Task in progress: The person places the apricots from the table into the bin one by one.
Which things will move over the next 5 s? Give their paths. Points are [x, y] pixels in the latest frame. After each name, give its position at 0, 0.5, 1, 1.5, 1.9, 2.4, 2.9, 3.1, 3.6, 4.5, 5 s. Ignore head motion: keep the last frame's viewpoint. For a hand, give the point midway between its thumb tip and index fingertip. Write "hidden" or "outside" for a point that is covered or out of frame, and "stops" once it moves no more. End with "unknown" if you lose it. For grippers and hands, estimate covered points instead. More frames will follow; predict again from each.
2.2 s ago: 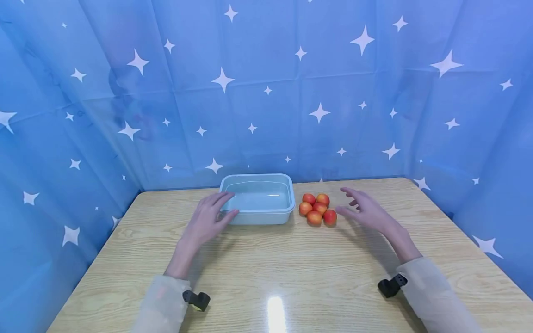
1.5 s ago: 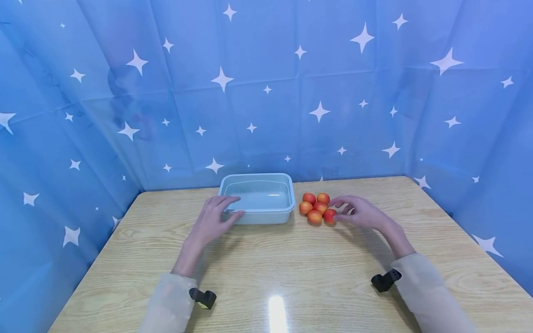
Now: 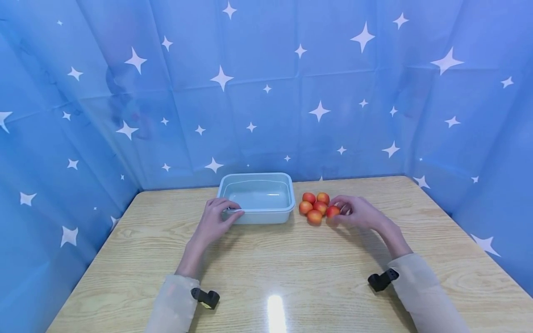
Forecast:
red-orange apricot: [333, 214] [333, 204] [329, 199] [321, 191] [312, 188] [302, 186] [293, 189] [288, 190] [281, 194] [245, 197] [245, 197]
right hand: [338, 214] [338, 203] [334, 199] [327, 191] [318, 189] [308, 187] [299, 189] [294, 191] [285, 196] [283, 197] [287, 197]

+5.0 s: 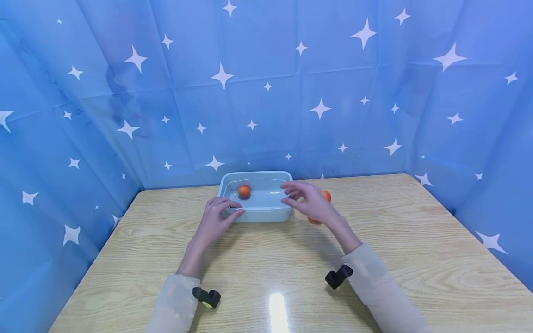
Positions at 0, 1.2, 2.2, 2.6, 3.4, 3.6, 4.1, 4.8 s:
red-orange apricot: [315, 218] [315, 218] [315, 218] [315, 218] [316, 217] [316, 217] [315, 214] [311, 204]
right hand: [288, 195] [308, 197] [319, 207] [321, 211] [321, 219] [321, 219] [320, 216] [317, 203]

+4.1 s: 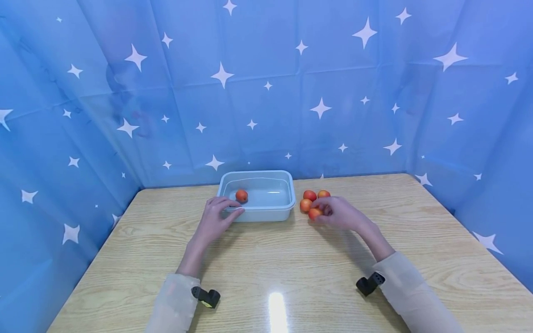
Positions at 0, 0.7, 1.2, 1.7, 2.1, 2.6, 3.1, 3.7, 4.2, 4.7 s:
red-orange apricot: [315, 214] [311, 203] [308, 193] [299, 188] [291, 188] [279, 190] [272, 205] hidden hidden hidden
right hand: [320, 216] [317, 202] [313, 194] [305, 190] [297, 189] [284, 192] [282, 193] [288, 193] [297, 192] [306, 192]

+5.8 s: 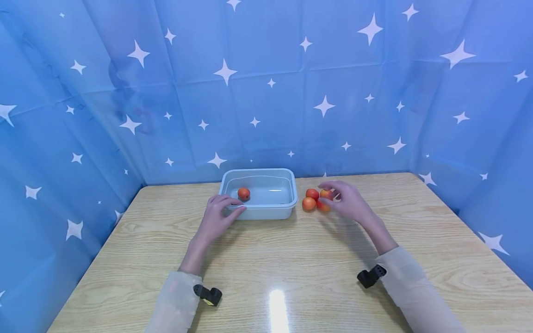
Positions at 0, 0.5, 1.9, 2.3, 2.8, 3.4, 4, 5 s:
red-orange apricot: [324, 205] [324, 205] [324, 203] [321, 198] [313, 192] [307, 186] [292, 186] [240, 200]
right hand: [326, 194] [327, 199] [329, 204] [325, 198] [318, 193] [312, 188] [296, 187] [286, 188]

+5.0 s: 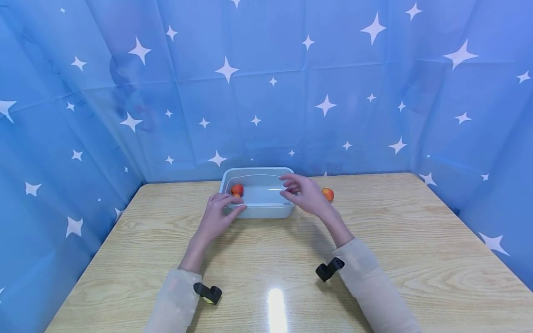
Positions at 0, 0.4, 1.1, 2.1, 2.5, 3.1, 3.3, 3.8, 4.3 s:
right hand: [287, 187] [293, 185] [304, 183] [314, 191] [314, 195] [314, 203] [315, 203] [316, 207] [315, 201]

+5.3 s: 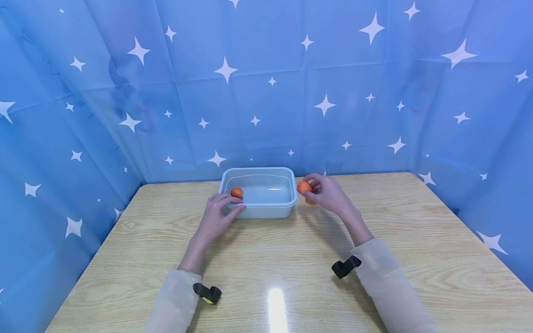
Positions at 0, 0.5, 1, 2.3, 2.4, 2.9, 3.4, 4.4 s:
red-orange apricot: [304, 188] [298, 183] [288, 182] [271, 200] stops
right hand: [310, 188] [302, 184] [293, 183] [287, 185] [288, 184] [298, 183] [305, 180] [324, 177]

